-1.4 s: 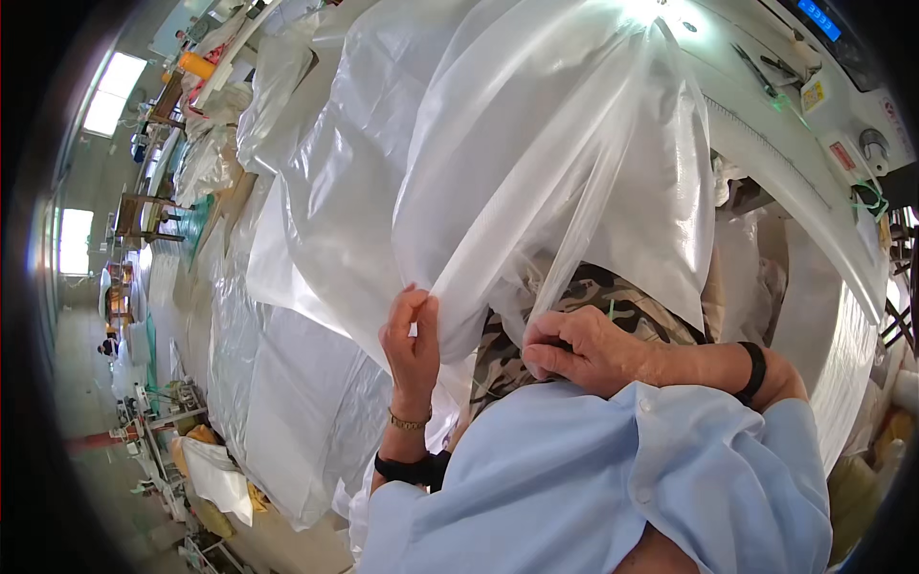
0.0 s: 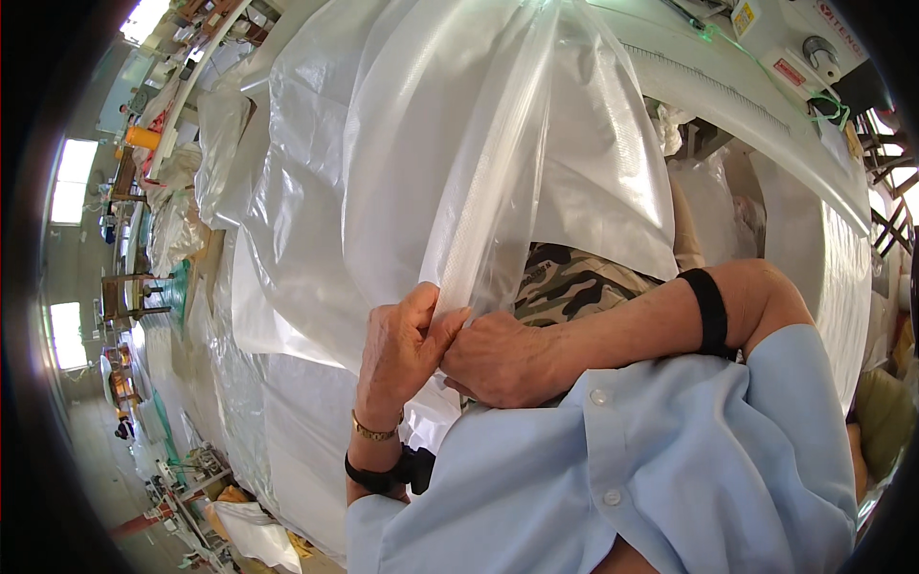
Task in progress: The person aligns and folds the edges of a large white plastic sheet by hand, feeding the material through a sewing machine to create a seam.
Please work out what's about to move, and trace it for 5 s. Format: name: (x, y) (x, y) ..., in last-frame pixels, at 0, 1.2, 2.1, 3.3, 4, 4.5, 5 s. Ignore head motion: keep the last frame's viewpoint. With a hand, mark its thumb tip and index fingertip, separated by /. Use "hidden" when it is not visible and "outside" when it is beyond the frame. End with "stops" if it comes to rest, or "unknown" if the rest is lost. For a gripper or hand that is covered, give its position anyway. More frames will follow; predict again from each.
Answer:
large white plastic sheet: (445, 172) (433, 160) (461, 169) (341, 266) (338, 236) (358, 202) (351, 212)
left hand: (459, 309)/(431, 320) (433, 345)/(417, 357) (467, 342)/(449, 356) (443, 366)/(434, 366) (348, 317)/(342, 328) (328, 313)/(319, 326) (359, 308)/(360, 320)
right hand: (480, 386)/(477, 378) (461, 279)/(468, 263) (651, 256)/(662, 243) (482, 423)/(454, 405) (439, 341)/(398, 332) (403, 328)/(399, 319) (421, 486)/(420, 456)

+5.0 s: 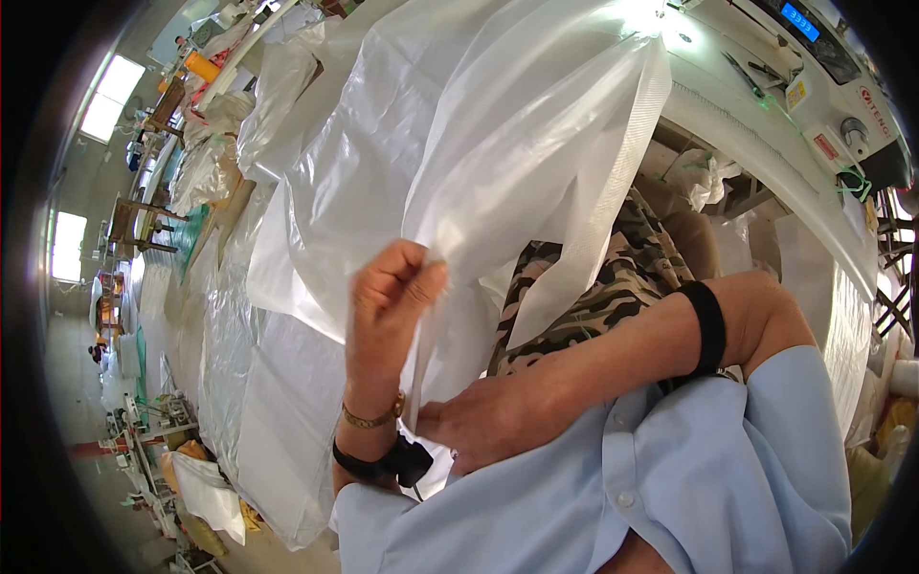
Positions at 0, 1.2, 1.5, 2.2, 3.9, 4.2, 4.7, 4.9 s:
large white plastic sheet: (452, 172) (453, 208) (453, 212) (451, 219) (435, 221) (421, 231) stops
left hand: (438, 264)/(435, 277) (445, 278)/(453, 286) (436, 274)/(440, 280) (456, 349)/(455, 344) (454, 334)/(457, 330) (455, 340)/(463, 334) (451, 346)/(466, 338) (452, 341)/(471, 334)
right hand: (448, 465)/(446, 436) (472, 312)/(490, 312) (473, 337)/(492, 332) (456, 410)/(463, 401) (513, 359)/(507, 351) (479, 353)/(474, 341) (477, 348)/(426, 309) (480, 346)/(420, 303)

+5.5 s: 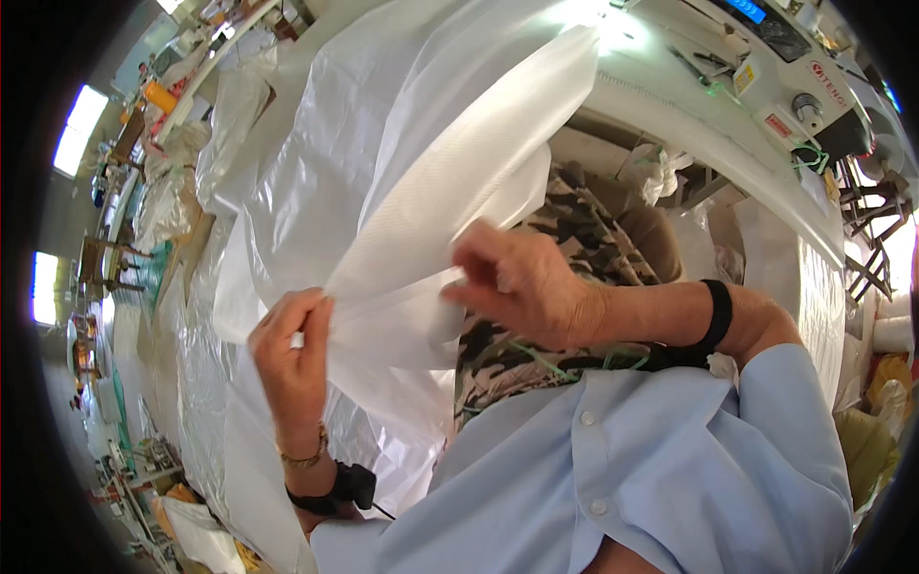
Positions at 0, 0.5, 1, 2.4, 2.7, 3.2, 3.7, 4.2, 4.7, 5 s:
large white plastic sheet: (402, 194) (396, 105) (398, 179) (348, 258) (327, 243) (325, 230) (321, 239) (324, 244) (333, 239) (337, 241)
left hand: (323, 305)/(320, 301) (342, 370)/(340, 365) (454, 362)/(456, 357) (442, 310)/(472, 305) (418, 293)/(446, 270) (322, 367)/(316, 359) (393, 334)/(388, 336) (375, 321)/(349, 309) (377, 329)/(368, 333) (383, 333)/(380, 341)
right hand: (452, 301)/(462, 262) (359, 197)/(344, 171) (528, 283)/(546, 275) (390, 317)/(395, 308) (349, 297)/(356, 283) (348, 283)/(356, 272) (348, 291)/(359, 276) (368, 314)/(370, 300) (380, 317)/(380, 305) (383, 309)/(386, 298)

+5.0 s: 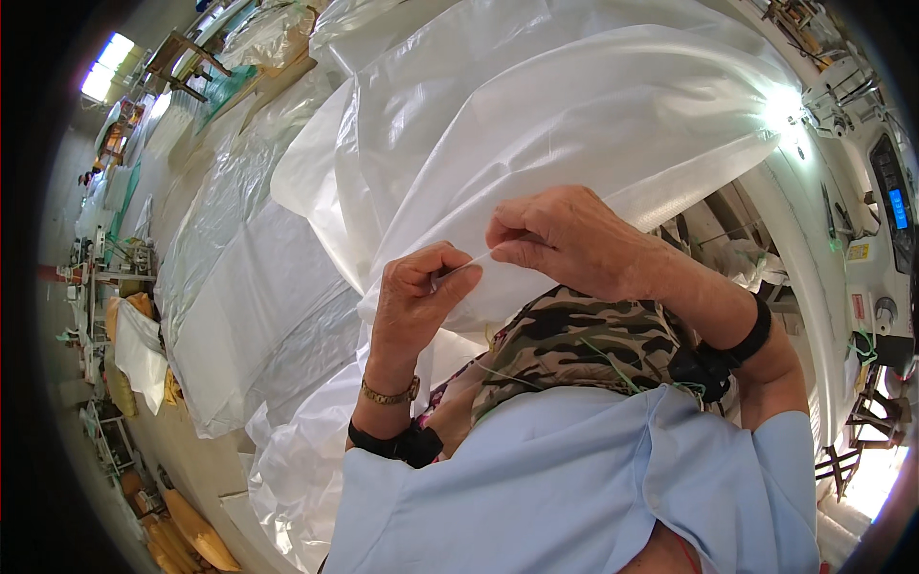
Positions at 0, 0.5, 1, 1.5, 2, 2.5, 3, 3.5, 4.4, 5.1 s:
large white plastic sheet: (488, 158) (484, 164) (485, 170) (485, 171) (507, 161) (577, 126) (609, 122) (618, 118) (626, 115) (619, 112)
left hand: (478, 272)/(469, 277) (493, 278)/(481, 258) (486, 284)/(484, 255) (488, 288)/(490, 278) (490, 287)/(501, 253) (531, 311)/(525, 272) (541, 325)/(561, 299) (538, 331)/(566, 318) (532, 338)/(556, 325) (513, 324)/(532, 313)
right hand: (502, 253)/(507, 243) (497, 254)/(518, 251) (502, 248)/(514, 243) (520, 287)/(536, 272) (511, 282)/(536, 274) (542, 294)/(589, 274) (588, 320)/(627, 290) (603, 313)/(635, 290) (678, 249)/(701, 233) (719, 201)/(735, 190)

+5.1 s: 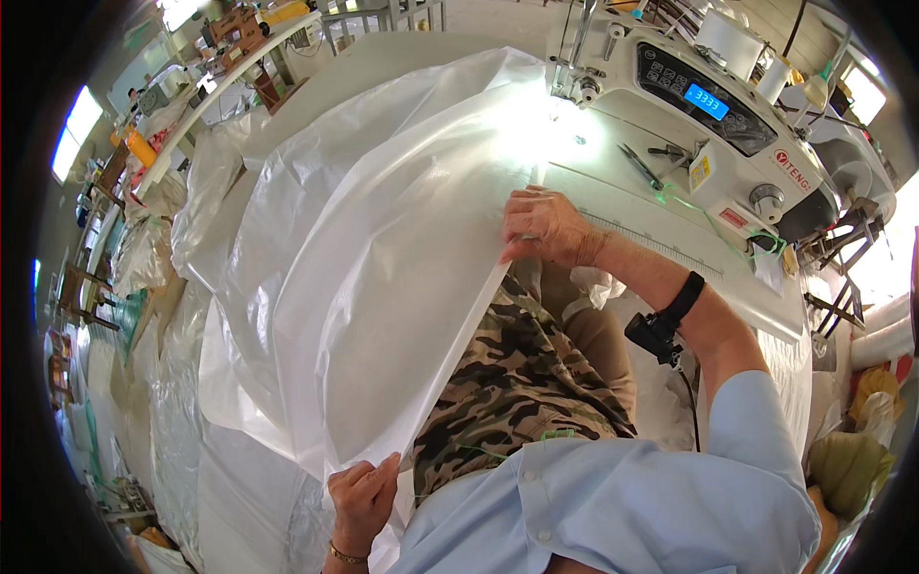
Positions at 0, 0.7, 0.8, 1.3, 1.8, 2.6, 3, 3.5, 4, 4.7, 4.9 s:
large white plastic sheet: (366, 265) (383, 242) (385, 239) (380, 232) (385, 225) (381, 229) (379, 239) (408, 199) (383, 234) (385, 207) (386, 200)
left hand: (392, 468)/(395, 457) (402, 473)/(411, 458) (411, 476)/(416, 459) (429, 473)/(440, 454) (434, 438)/(438, 426) (451, 400)/(457, 382) (454, 396)/(459, 377) (470, 405)/(476, 395) (473, 396)/(479, 381) (468, 336)/(466, 338) (476, 307)/(471, 313)
right hand: (504, 265)/(518, 240) (519, 203)/(531, 178) (520, 197)/(529, 171) (519, 188)/(545, 164) (520, 178)/(546, 155) (550, 214)/(559, 185) (462, 322)/(445, 318) (512, 249)/(527, 235) (526, 201)/(537, 163) (513, 202)/(537, 147) (514, 197)/(538, 145)

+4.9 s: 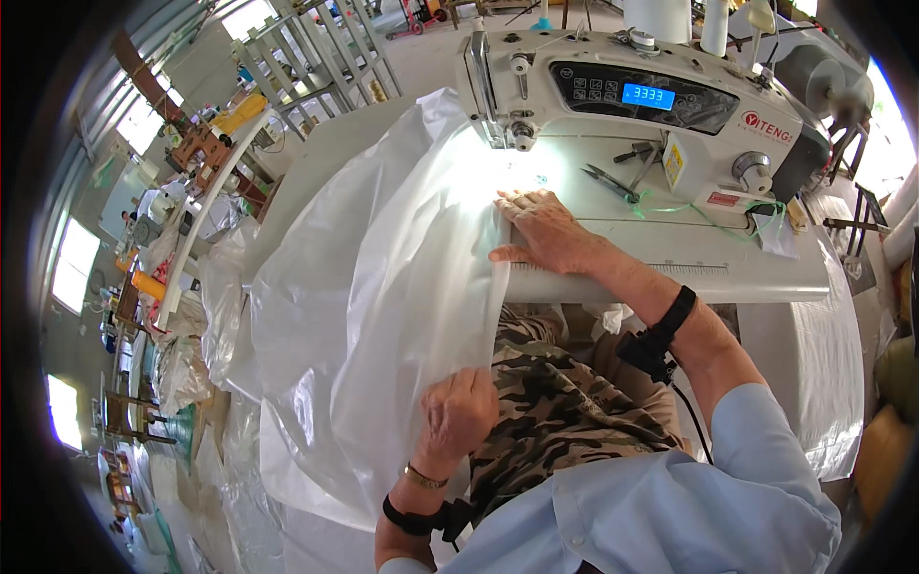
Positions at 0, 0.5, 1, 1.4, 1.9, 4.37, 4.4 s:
left hand: (484, 383)/(480, 390) (488, 362)/(493, 345) (507, 362)/(513, 346) (507, 365)/(510, 351) (513, 364)/(512, 345) stops
right hand: (492, 262)/(502, 197) (513, 231)/(521, 204) (471, 331)/(465, 321) (447, 323)/(441, 314) (410, 336)/(402, 328) (509, 233)/(504, 217) (509, 233)/(504, 217)

